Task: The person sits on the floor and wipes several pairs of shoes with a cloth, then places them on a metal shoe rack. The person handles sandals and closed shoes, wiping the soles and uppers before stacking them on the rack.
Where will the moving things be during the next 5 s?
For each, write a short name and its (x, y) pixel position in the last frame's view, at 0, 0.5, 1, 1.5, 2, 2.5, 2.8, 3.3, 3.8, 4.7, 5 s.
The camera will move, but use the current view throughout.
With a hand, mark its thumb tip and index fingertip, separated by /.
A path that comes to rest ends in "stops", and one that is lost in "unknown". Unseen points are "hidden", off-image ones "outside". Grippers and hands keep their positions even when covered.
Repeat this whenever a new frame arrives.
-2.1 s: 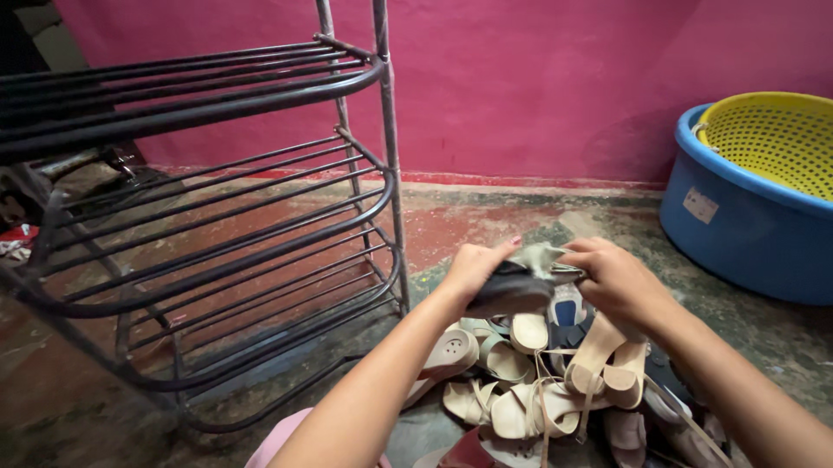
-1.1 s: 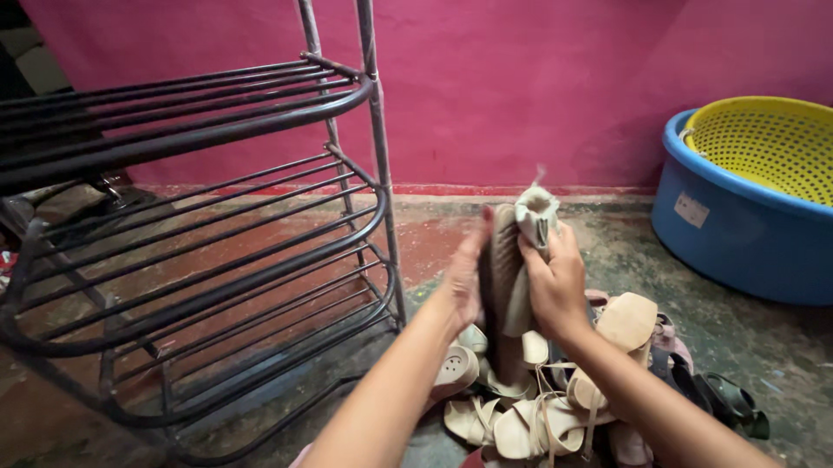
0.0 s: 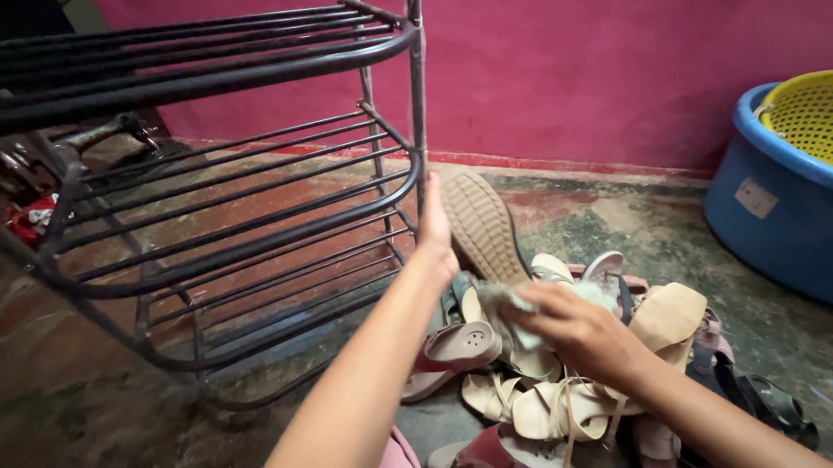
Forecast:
black loafer with tan sole: (495, 260) (496, 246) (527, 270) (531, 282) (548, 303) (516, 256) (527, 267) (513, 271) (534, 276) (496, 252) (513, 272)
pale green cloth: (518, 315) (529, 295) (598, 223) (616, 233) (624, 222) (512, 238) (531, 239) (517, 246) (512, 245) (502, 242) (516, 242)
left hand: (430, 180)/(471, 191) (420, 169)/(451, 172) (533, 224)/(551, 229) (504, 206)/(520, 235) (533, 230)/(586, 266) (468, 193)/(535, 214) (485, 203)/(540, 221) (475, 192)/(528, 211) (494, 202)/(541, 214) (450, 186)/(513, 213) (466, 200)/(530, 224)
right hand: (540, 337)/(508, 309) (552, 315)/(527, 288) (577, 233)/(600, 209) (592, 234)/(592, 207) (625, 199)/(630, 187) (537, 278)/(525, 258) (537, 267)/(530, 243) (519, 268)/(515, 244) (524, 236)/(521, 222) (528, 277)/(508, 257) (538, 260)/(518, 244)

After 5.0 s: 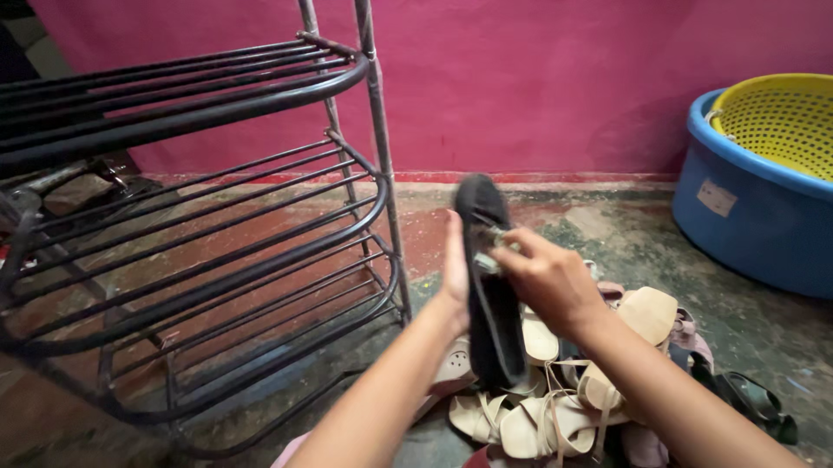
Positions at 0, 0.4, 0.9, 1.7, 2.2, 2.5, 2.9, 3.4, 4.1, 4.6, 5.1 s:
black loafer with tan sole: (489, 283) (473, 267) (500, 275) (493, 243) (500, 244) (483, 230) (478, 240) (486, 236) (486, 216) (504, 226) (487, 211)
pale green cloth: (489, 254) (475, 273) (502, 245) (514, 256) (516, 255) (512, 274) (502, 276) (571, 269) (511, 346) (532, 317) (555, 288)
left hand: (439, 214)/(504, 235) (427, 208)/(489, 232) (462, 221)/(528, 251) (453, 209)/(515, 226) (469, 206)/(496, 241) (453, 196)/(489, 225) (446, 208)/(480, 228) (458, 210)/(484, 223) (462, 199)/(484, 200) (483, 206)/(493, 197) (456, 193)/(483, 197)
right hand: (512, 270)/(492, 255) (506, 308)/(489, 301) (516, 259)/(508, 236) (556, 268)/(529, 254) (538, 285)/(528, 285) (528, 297)/(516, 298) (522, 306)/(506, 307) (565, 246)/(554, 230) (496, 304)/(486, 290) (516, 324)/(505, 318) (524, 261)/(514, 260)

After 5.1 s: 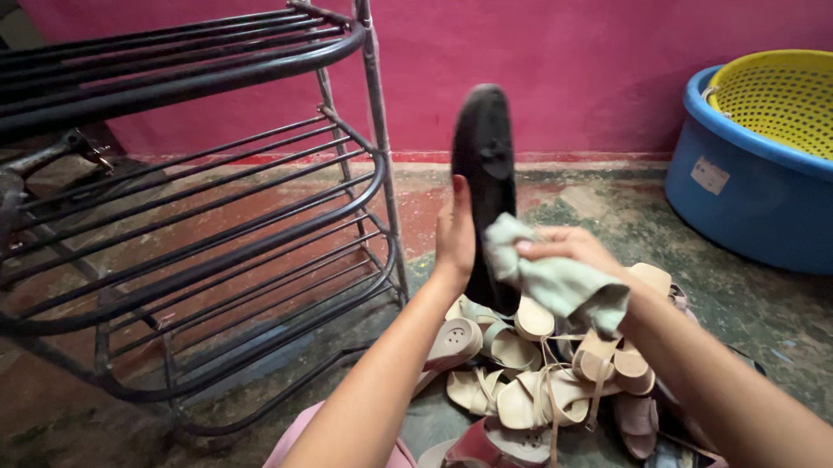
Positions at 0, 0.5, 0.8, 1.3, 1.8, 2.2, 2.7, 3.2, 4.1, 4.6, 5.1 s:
black loafer with tan sole: (487, 198) (488, 226) (471, 218) (486, 217) (495, 220) (523, 224) (485, 248) (491, 242) (469, 176) outside outside
pale green cloth: (553, 276) (503, 226) (492, 272) (553, 271) (540, 342) (601, 331) (620, 312) (572, 309) stops
left hand: (456, 179)/(483, 183) (498, 213)/(504, 210) (474, 204)/(477, 200) (495, 204)/(496, 203) (497, 216)/(491, 205) (501, 236)/(506, 198) (492, 218)/(488, 228) (486, 214)/(498, 225) (438, 113)/(459, 121) outside outside
right hand: (523, 248)/(513, 248) (526, 250)/(504, 232) (511, 308)/(504, 306) (544, 253)/(526, 228) (522, 311)/(509, 305) (568, 299)/(565, 288) (607, 309)/(602, 263) (557, 259)/(561, 234) (505, 152)/(478, 74) unknown

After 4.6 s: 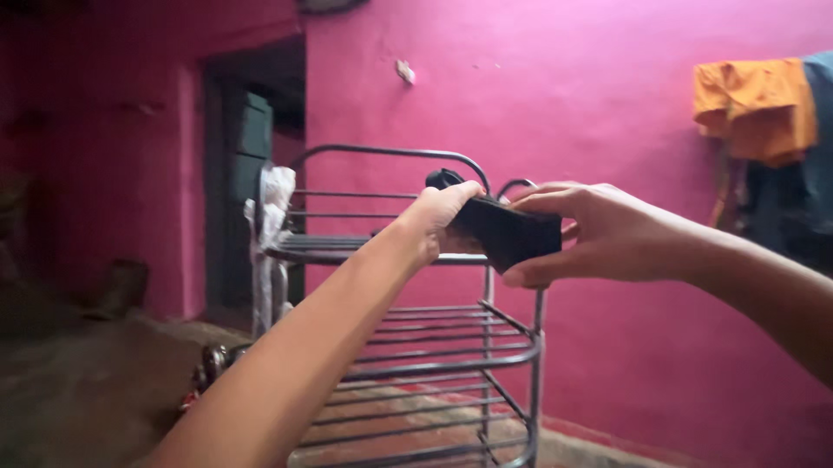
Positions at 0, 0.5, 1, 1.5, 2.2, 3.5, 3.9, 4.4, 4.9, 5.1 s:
black loafer with tan sole: (501, 227) (470, 185) (431, 212) (447, 237) (464, 231) hidden hidden hidden hidden hidden
black loafer: (415, 247) (404, 245) (391, 221) (379, 232) (392, 234) hidden hidden hidden hidden hidden
left hand: (480, 186)/(487, 200) (436, 226)/(405, 215) (377, 217)/(376, 211) (418, 222)/(414, 209) (468, 243)/(449, 217) outside outside outside outside outside
right hand: (511, 278)/(493, 227) (487, 158)/(504, 163) (435, 199)/(448, 202) (444, 230)/(444, 230) (488, 254)/(486, 216) outside outside outside outside outside

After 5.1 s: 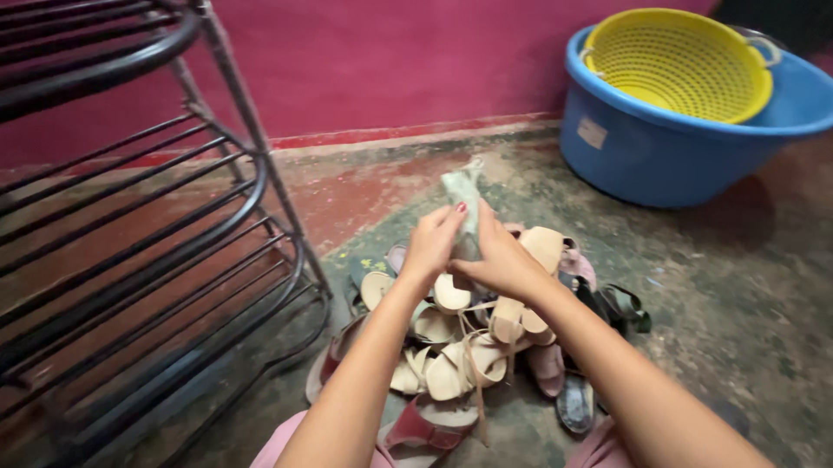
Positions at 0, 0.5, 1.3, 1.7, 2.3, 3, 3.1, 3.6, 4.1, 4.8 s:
pale green cloth: (465, 208) (676, 315) (683, 437) (689, 399) (493, 232) (466, 222) (451, 225) (390, 215) (398, 230) (464, 276)
dark sandal with green straps: hidden (691, 442) (688, 438) (689, 415) (503, 235) (365, 286) (369, 288) (413, 292) (410, 308) (402, 310)
left hand: (464, 211)/(463, 212) (528, 282)/(524, 276) (510, 297)/(505, 291) (501, 297)/(497, 291) (469, 216)/(476, 226) (343, 216)/(378, 231) (352, 218)/(384, 235) (379, 226)/(394, 233) (375, 225)/(392, 238) (416, 236)/(400, 247)
right hand: (456, 263)/(479, 197) (665, 335)/(676, 336) (662, 426)/(701, 445) (670, 398)/(696, 411) (515, 260)/(513, 209) (474, 227)/(461, 190) (460, 229)/(445, 193) (439, 246)/(393, 221) (434, 255)/(406, 250) (427, 255)/(427, 245)

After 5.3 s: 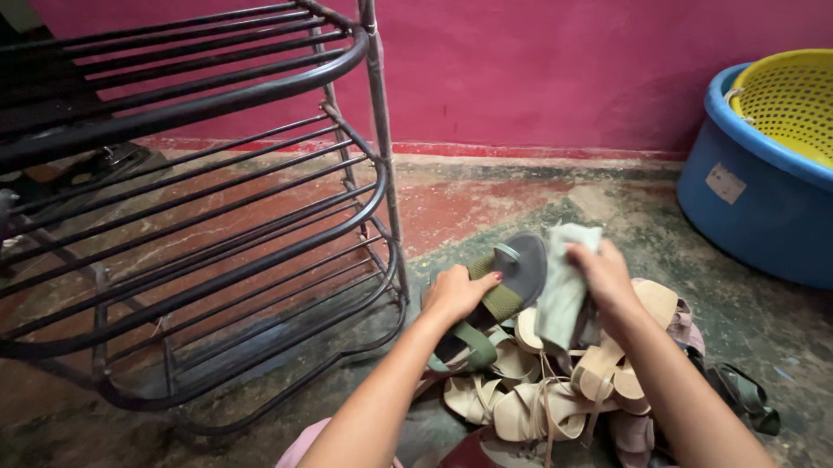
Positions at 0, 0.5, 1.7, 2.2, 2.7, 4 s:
pale green cloth: (565, 283) (523, 278) (513, 272) (514, 300) (531, 302) (532, 278)
dark sandal with green straps: (489, 302) (472, 299) (491, 311) (487, 314) (481, 299) (474, 306)
left hand: (503, 276)/(472, 281) (480, 271)/(455, 279) (500, 271)/(478, 289) (491, 270)/(481, 262) (489, 279)/(477, 249) (480, 285)/(467, 269)
right hand: (571, 246)/(573, 238) (530, 306)/(514, 288) (522, 281)/(513, 265) (513, 289)/(502, 267) (525, 286)/(516, 270) (537, 288)/(526, 266)

